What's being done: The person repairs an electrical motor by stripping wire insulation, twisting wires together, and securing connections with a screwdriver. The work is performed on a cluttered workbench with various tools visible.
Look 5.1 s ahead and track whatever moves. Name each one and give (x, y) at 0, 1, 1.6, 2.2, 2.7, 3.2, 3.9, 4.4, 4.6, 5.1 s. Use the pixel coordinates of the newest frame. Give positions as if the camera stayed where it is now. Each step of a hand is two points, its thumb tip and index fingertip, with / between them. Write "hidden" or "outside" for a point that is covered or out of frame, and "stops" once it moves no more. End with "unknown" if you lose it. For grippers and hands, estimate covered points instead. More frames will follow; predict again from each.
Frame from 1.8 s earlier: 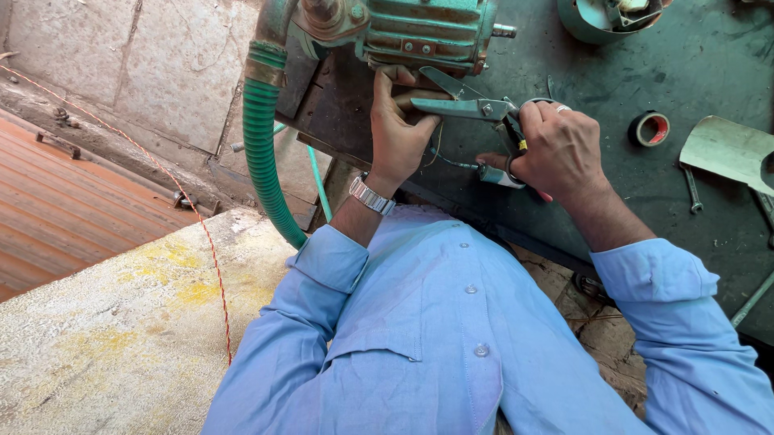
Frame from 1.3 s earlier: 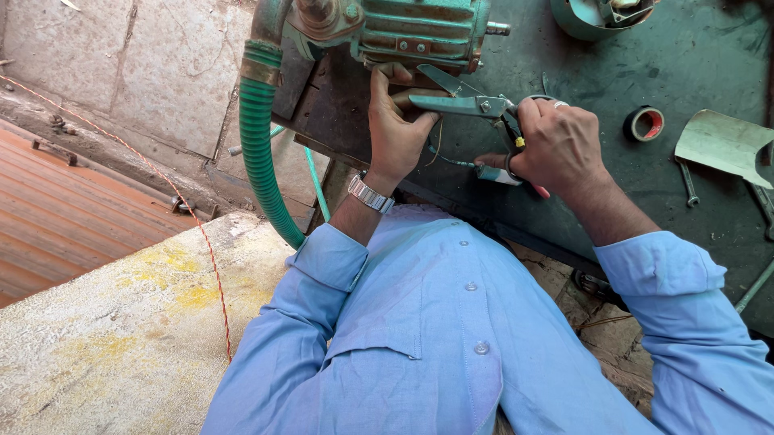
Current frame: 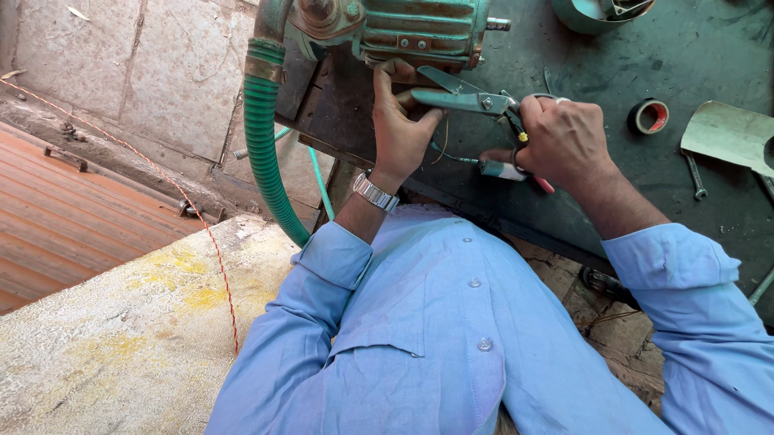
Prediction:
large metal scissors: (489, 104) (608, 133) (594, 122) stops
thin dark knife blade: (548, 85) (548, 85) (548, 85) (548, 85) (548, 85) (557, 91) (568, 99) (448, 90) (446, 89) (437, 85)
bunch of red and yellow motor wires: (443, 128) (445, 93) (434, 87) (438, 81) (442, 78) (448, 80) (446, 87) (442, 91) stops
left hand: (444, 106)/(412, 68) (434, 99)/(428, 89) (430, 92)/(426, 87) (430, 88)/(422, 78) (429, 84)/(427, 76) (440, 88)/(436, 74) (432, 93)/(434, 89) (433, 92)/(436, 90) (431, 91)/(435, 91) (425, 89)/(434, 87)
right hand: (486, 161)/(539, 131) (572, 170)/(595, 179) (511, 144)/(519, 125) (441, 78)/(452, 86) (450, 80)/(450, 81) (450, 84)/(450, 87) (581, 132)/(586, 125) (449, 104)/(458, 92) (444, 94)/(447, 81) (441, 98)/(443, 89)

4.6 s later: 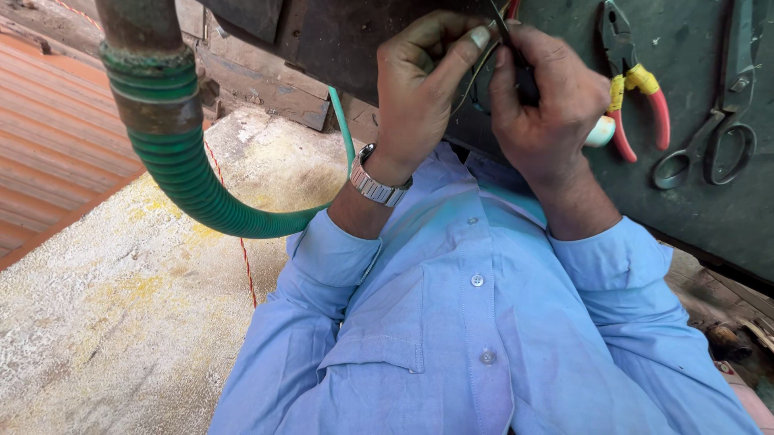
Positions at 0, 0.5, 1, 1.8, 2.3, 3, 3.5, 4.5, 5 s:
red and yellow handled pliers: (629, 76) (629, 76) (629, 76) (629, 76) (678, 89) hidden hidden hidden hidden
thin dark knife blade: (513, 51) (495, 37) (493, 36) hidden hidden hidden hidden (514, 23) (514, 21)
bunch of red and yellow motor wires: (493, 36) (489, 32) (486, 29) (495, 27) (504, 39) (496, 38) (497, 27) (501, 24) (507, 19)
left hand: (479, 36)/(485, 32) (470, 32)/(484, 24) (467, 31)/(482, 21) (470, 37)/(494, 23) (468, 72)/(495, 36) (448, 133)/(474, 48) (486, 40)/(481, 20) (484, 32)/(496, 16) (485, 29)/(499, 22)
right hand: (503, 46)/(511, 28) (495, 48)/(500, 37) (496, 46)/(504, 47) (631, 68)/(652, 55) (657, 80)/(693, 67) (729, 169)/(730, 167) (738, 174)/(732, 167) (521, 36)/(525, 15) (512, 26)/(523, 26)

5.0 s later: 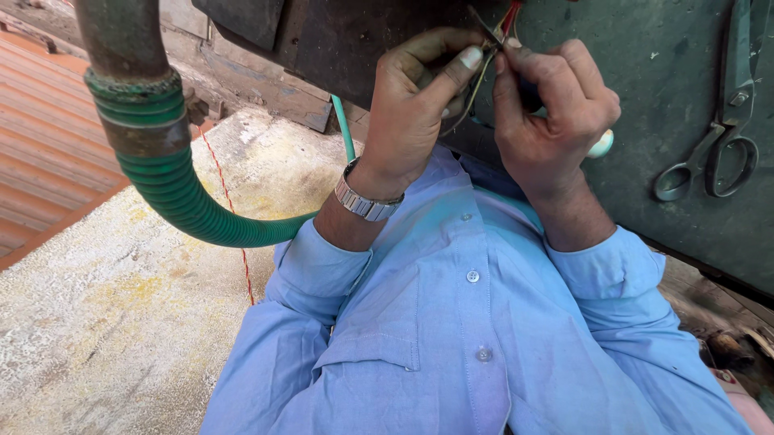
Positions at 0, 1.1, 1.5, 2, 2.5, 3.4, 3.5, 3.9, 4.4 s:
thin dark knife blade: (503, 46) (502, 44) (501, 45) (493, 56) (560, 52) (608, 142) (585, 155) (550, 167) (628, 135)
bunch of red and yellow motor wires: (496, 43) (494, 47) (492, 47) (496, 45) (495, 44) outside (425, 3) (432, 16) (442, 28)
left hand: (474, 54)/(488, 46) (471, 60)/(486, 47) (469, 61)/(483, 48) (466, 58)/(483, 52) (476, 59)/(483, 46) (430, 0)/outside (429, 7)/(412, 4) (437, 23)/(423, 10) (439, 33)/(432, 25)
right hand: (500, 52)/(511, 53) (504, 54)/(512, 58) (502, 52)/(512, 57) (501, 68)/(508, 61) (558, 64)/(567, 55) (588, 135)/(600, 116) (563, 152)/(576, 130) (514, 180)/(525, 140) (603, 120)/(617, 96)

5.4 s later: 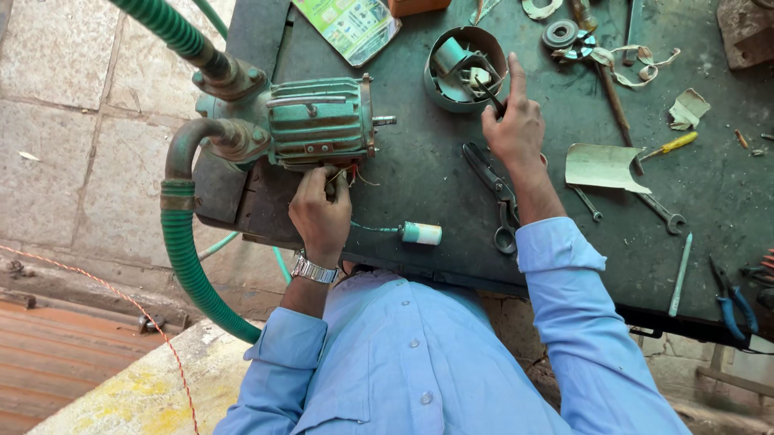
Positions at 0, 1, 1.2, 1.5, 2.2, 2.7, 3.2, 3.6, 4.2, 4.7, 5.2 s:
thin dark knife blade: (492, 99) (469, 178) (459, 183) (390, 178) (382, 176) (383, 175) (381, 172) (387, 170) (370, 171) (372, 168) (368, 173)
bunch of red and yellow motor wires: (346, 174) (349, 169) (353, 169) (348, 164) (360, 167) stops
left hand: (342, 174)/(335, 170) (349, 174)/(341, 167) (343, 176)/(339, 172) (338, 168)/(338, 168) (355, 180)/(350, 176) (357, 185)/(353, 178) (356, 185)/(353, 178) (351, 174)/(345, 167) (343, 166)/(352, 167) stops
right hand: (489, 109)/(514, 54) (453, 175)/(451, 166) (451, 182)/(439, 177) (384, 183)/(383, 173) (376, 181)/(378, 175) (375, 179)/(376, 174) (373, 175)/(373, 172) (377, 170)/(380, 164) (364, 175)/(369, 172) stops

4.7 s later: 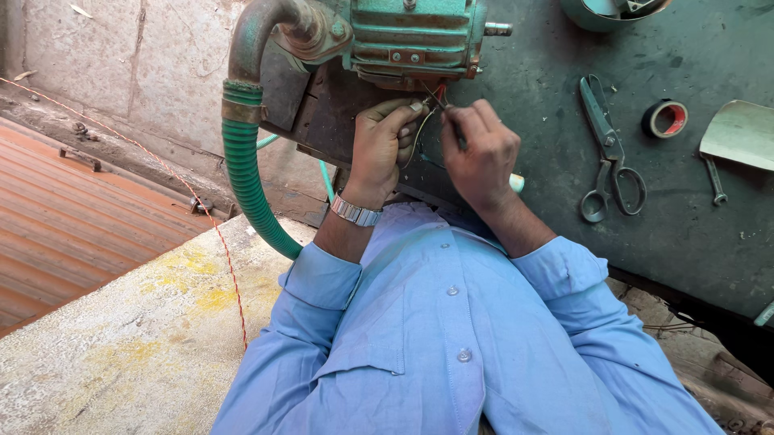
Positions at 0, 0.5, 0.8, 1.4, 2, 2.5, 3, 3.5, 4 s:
thin dark knife blade: (444, 109) (438, 114) (462, 125) (544, 139) (553, 146) stops
bunch of red and yellow motor wires: (433, 100) (433, 100) (429, 102) (423, 106) (414, 97) (414, 100) (418, 95) (416, 97) (422, 91)
left hand: (415, 105)/(423, 110) (413, 105)/(423, 108) (418, 105)/(419, 104) (415, 118)/(411, 111) (399, 95)/(396, 91) (405, 94)/(403, 95) (413, 96)/(410, 89) (410, 101)/(408, 97) (408, 94)/(419, 100)
right hand: (443, 116)/(449, 115) (444, 117)/(448, 116) (459, 124)/(464, 122) (564, 146)/(567, 137) (447, 107)/(445, 95) (419, 96)/(419, 86) (420, 92)/(421, 80) (414, 94)/(417, 85) (428, 82)/(426, 71)

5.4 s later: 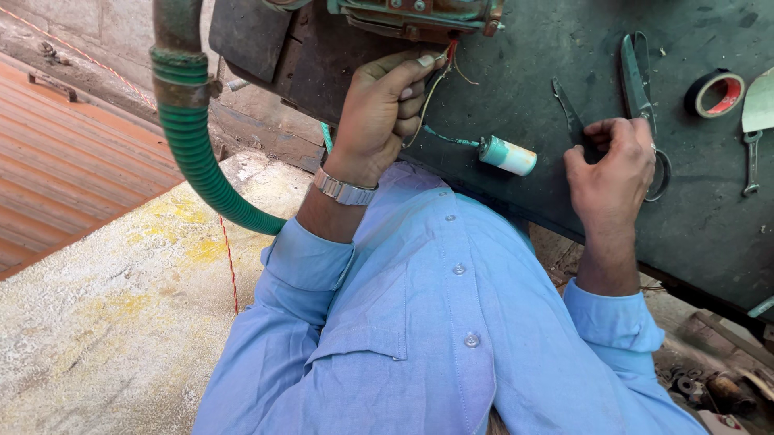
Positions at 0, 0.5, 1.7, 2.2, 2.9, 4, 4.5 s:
thin dark knife blade: (573, 121) (485, 103) (455, 64) (453, 64) (462, 68) (461, 72) (450, 74)
right hand: (580, 149)/(593, 140) (476, 117)/(480, 112) (453, 73)/(465, 92) (455, 74)/(464, 87) (461, 77)/(471, 91) (461, 78)/(470, 94) (455, 87)/(464, 97)

